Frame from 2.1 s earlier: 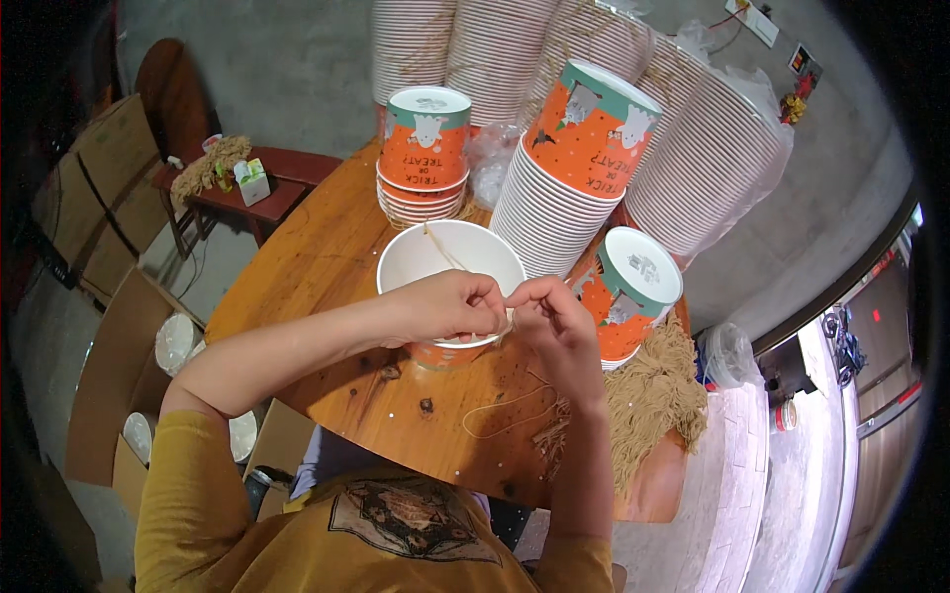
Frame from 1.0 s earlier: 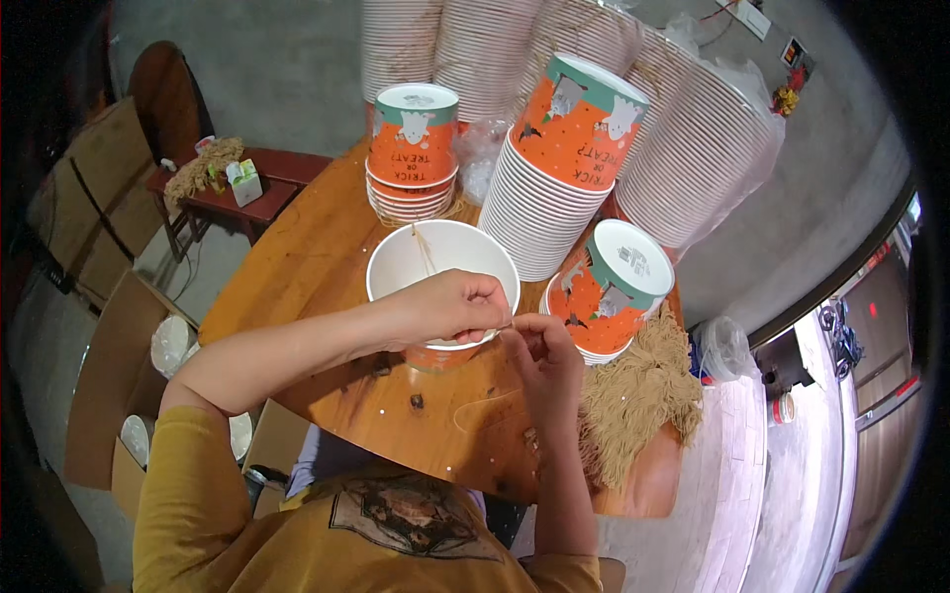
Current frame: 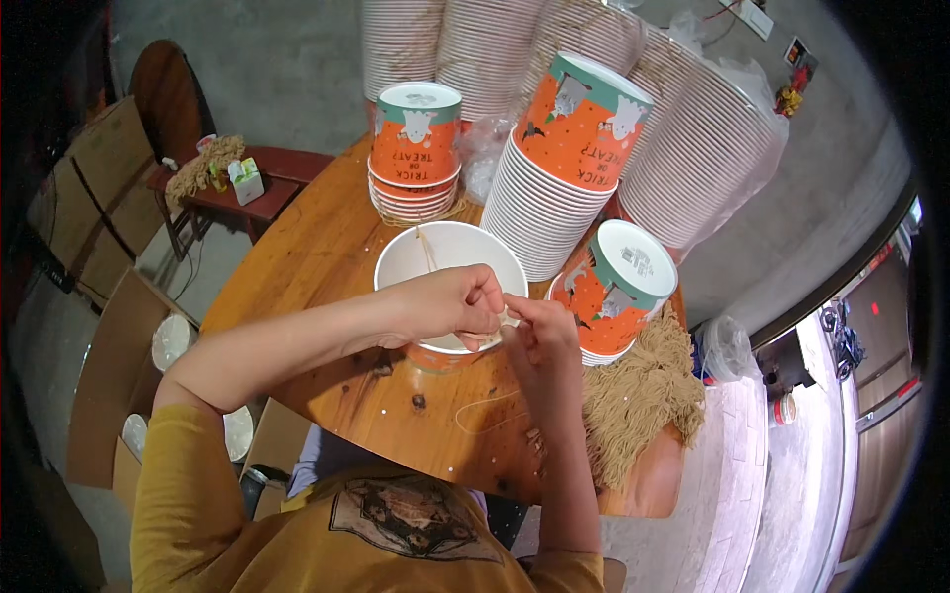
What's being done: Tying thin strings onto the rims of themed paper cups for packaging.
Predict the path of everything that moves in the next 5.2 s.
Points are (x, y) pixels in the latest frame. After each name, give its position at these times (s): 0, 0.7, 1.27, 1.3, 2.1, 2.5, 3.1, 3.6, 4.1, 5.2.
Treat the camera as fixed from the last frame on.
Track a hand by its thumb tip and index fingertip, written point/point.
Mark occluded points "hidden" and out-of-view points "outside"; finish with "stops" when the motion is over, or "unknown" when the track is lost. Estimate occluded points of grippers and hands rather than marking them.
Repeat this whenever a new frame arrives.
thin tan string: (430, 255) (432, 256) (429, 254) (429, 254) (473, 284) (461, 266) stops
left hand: (501, 325)/(497, 314) (504, 329)/(500, 318) (493, 330)/(496, 317) (495, 330)/(496, 318) (484, 305)/(489, 294) (491, 328)/(486, 319) (494, 318)/(491, 309) (493, 318)/(495, 292) (494, 321)/(493, 293) (501, 321)/(501, 294)
right hand: (513, 335)/(516, 300) (506, 332)/(514, 319) (517, 327)/(520, 323) (519, 326)/(521, 324) (506, 328)/(516, 325) (504, 329)/(514, 326) (502, 333)/(515, 327) (505, 333)/(521, 324) (504, 336)/(516, 327) (518, 323)/(510, 333)

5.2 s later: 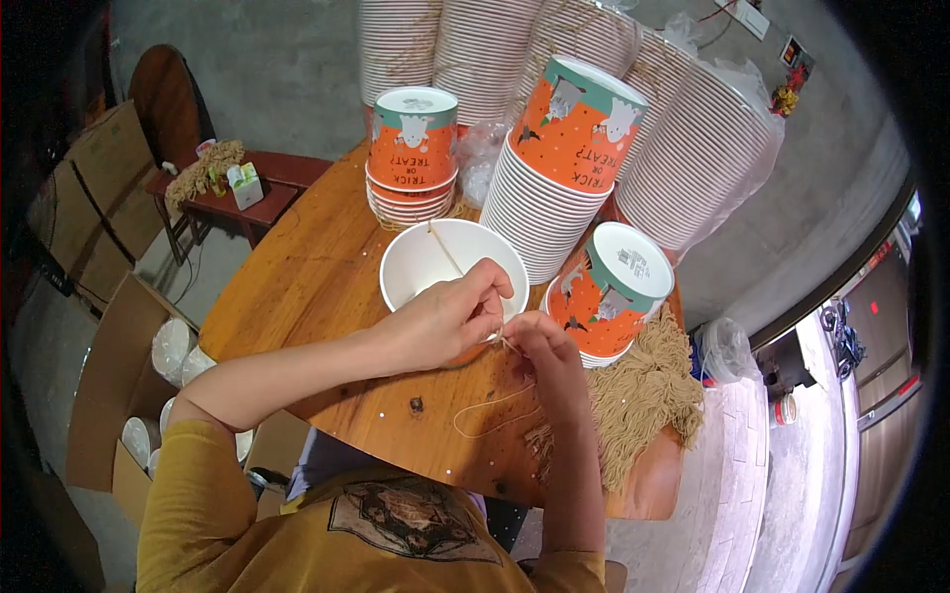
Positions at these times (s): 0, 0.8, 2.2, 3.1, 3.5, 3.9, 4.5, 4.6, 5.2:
left hand: (498, 324)/(498, 298) (481, 327)/(490, 312) (488, 326)/(481, 322) (484, 329)/(477, 325) (482, 334)/(478, 327) (486, 335)/(480, 328) (484, 330)/(477, 327) stops
right hand: (515, 326)/(507, 336) (512, 328)/(512, 331) (505, 328)/(496, 330) (502, 331)/(503, 334) (502, 336)/(505, 339) (503, 337)/(505, 340) (498, 351)/(515, 335) (489, 359)/(513, 337) (501, 352)/(513, 342)

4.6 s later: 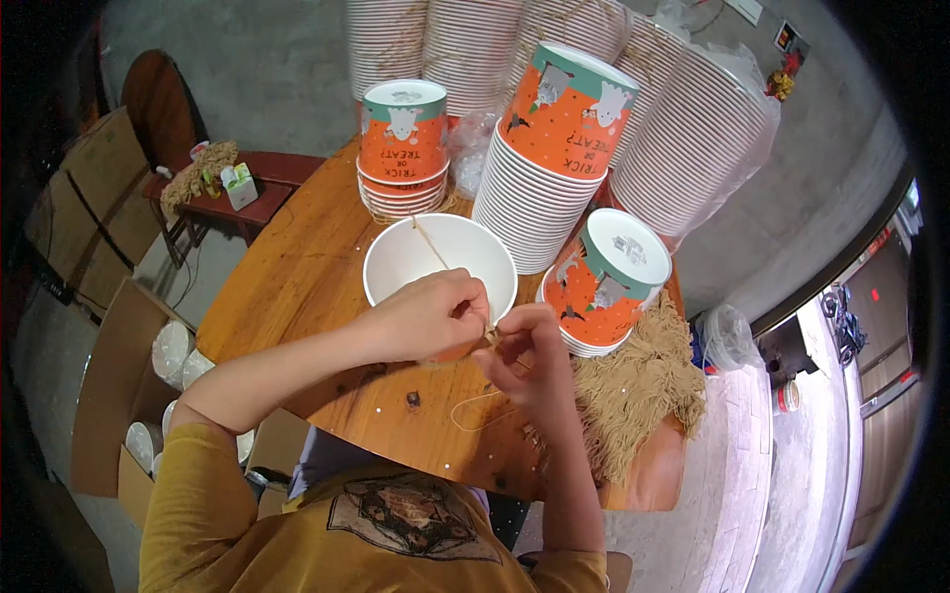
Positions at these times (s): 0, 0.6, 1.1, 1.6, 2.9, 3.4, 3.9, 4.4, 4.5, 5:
orange Halloween paper cup: (441, 282) (441, 282) (441, 282) (442, 281) (435, 294) (436, 299) (437, 299) (433, 274) (433, 272) (417, 263)
thin tan string: (439, 258) (441, 258) (440, 258) (443, 262) (463, 310) (468, 306) (451, 295) (447, 274) (448, 273) (458, 265)
left hand: (477, 321)/(469, 318) (477, 314)/(467, 312) (474, 317)/(464, 314) (473, 322)/(460, 321) (459, 322)/(454, 311) (420, 348)/(426, 335) (393, 308)/(404, 305) (439, 286)/(430, 286) (437, 287)/(427, 288) (422, 318)/(413, 300)
right hand: (484, 351)/(506, 328) (495, 343)/(507, 333) (497, 354)/(513, 343) (507, 356)/(521, 339) (477, 365)/(484, 359) (463, 390)/(471, 381) (472, 285)/(476, 285) (456, 266)/(466, 269) (457, 263)/(467, 267) (484, 238)/(494, 245)

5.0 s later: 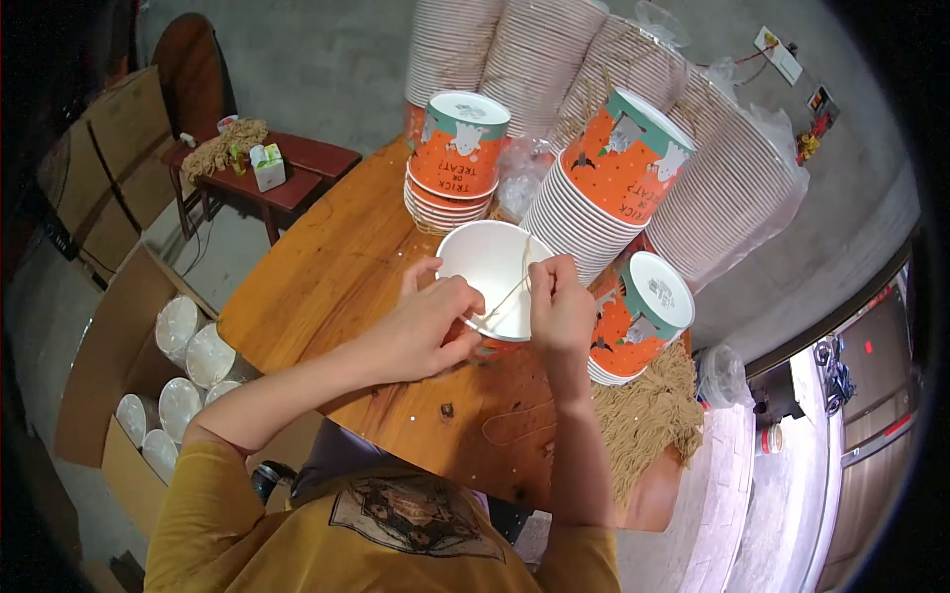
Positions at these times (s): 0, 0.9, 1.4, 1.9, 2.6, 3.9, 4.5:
orange Halloween paper cup: (491, 288) (490, 279) (378, 297) (464, 107) (470, 139) stops
orange Halloween paper cup: (640, 313) (640, 313) (640, 313) (640, 313) (637, 317) (679, 304) (588, 323)
thin tan string: (514, 289) (509, 288) (478, 220) (457, 177) hidden hidden hidden
left hand: (474, 336)/(468, 318) (482, 349)/(479, 333) (398, 243)/(406, 228) (385, 553)/(371, 562) (520, 359)/(524, 340) (582, 325)/(571, 297) (523, 372)/(522, 330)
right hand: (539, 267)/(546, 274) (525, 265)/(536, 276) (459, 299)/(465, 303) (509, 147)/(502, 154) (637, 294)/(652, 287) (732, 295)/(737, 294) (663, 375)/(657, 365)

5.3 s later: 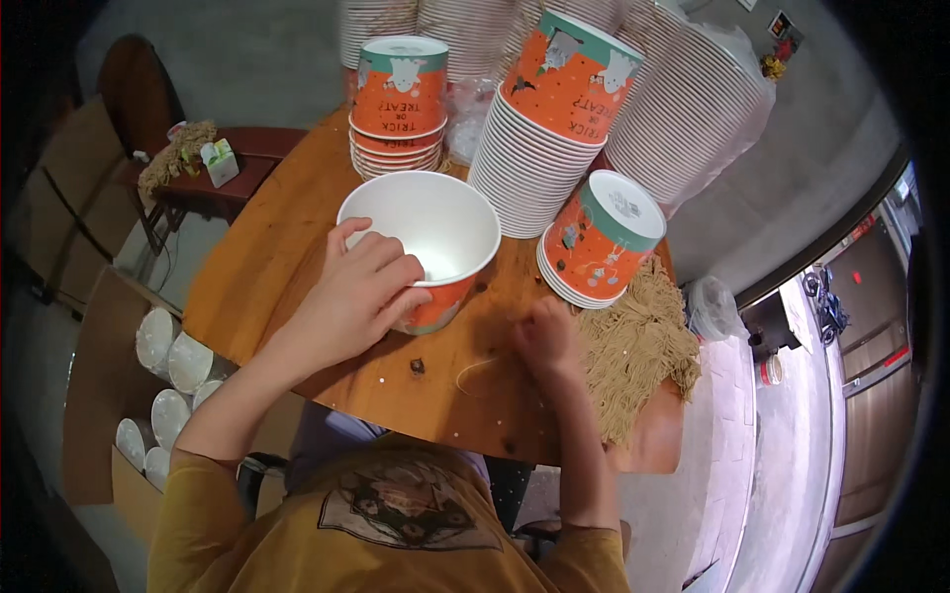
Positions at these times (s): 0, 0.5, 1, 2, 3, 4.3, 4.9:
orange Halloween paper cup: (422, 246) (426, 243) (429, 241) (401, 251) stops
thin tan string: (466, 371) (449, 343) (466, 329) (456, 281) (453, 288) (480, 255) (488, 267)
left hand: (420, 296)/(408, 284) (429, 339)/(446, 308) (441, 337)/(450, 318) (412, 304)/(444, 259) (441, 298)/(456, 281) (469, 274)/(471, 271) (484, 275)/(476, 286)
right hand: (518, 322)/(527, 315) (457, 325)/(451, 335) (467, 331)/(469, 337) (452, 296)/(470, 292) (458, 293)/(476, 288) (499, 262)/(500, 260) (506, 261)/(502, 251)

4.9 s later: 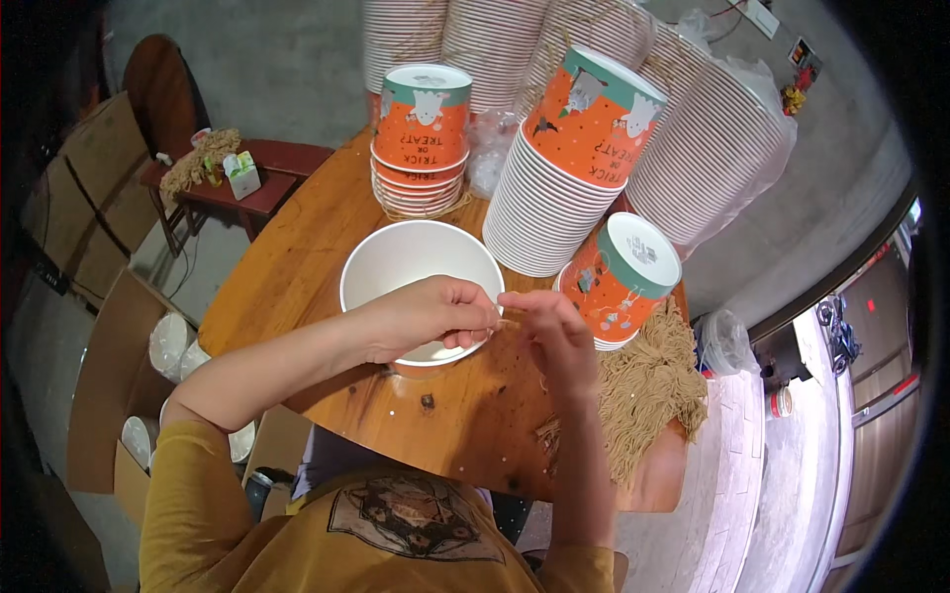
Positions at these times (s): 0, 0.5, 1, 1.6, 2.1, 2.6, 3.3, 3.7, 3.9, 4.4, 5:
thin tan string: (500, 320) (453, 337) (503, 327) (495, 327) (481, 325) (499, 318) (494, 320) (496, 326) (496, 326) (491, 326) (484, 331)
left hand: (498, 321)/(489, 331) (490, 317)/(492, 316) (480, 333)/(489, 314) (474, 326)/(476, 319) (472, 323)/(469, 316) (479, 324)/(479, 300) (487, 329)/(490, 306) (481, 317)/(480, 316) (478, 315)/(474, 315) (485, 315)/(475, 314) (480, 322)/(475, 318)
right hand: (519, 308)/(517, 296) (483, 340)/(490, 340) (529, 317)/(528, 312) (486, 329)/(498, 327) (483, 337)/(497, 333) (497, 325)/(505, 320) (494, 334)/(506, 325) (503, 329)/(512, 333) (503, 332)/(513, 336) (488, 341)/(505, 312) (487, 344)/(500, 342)

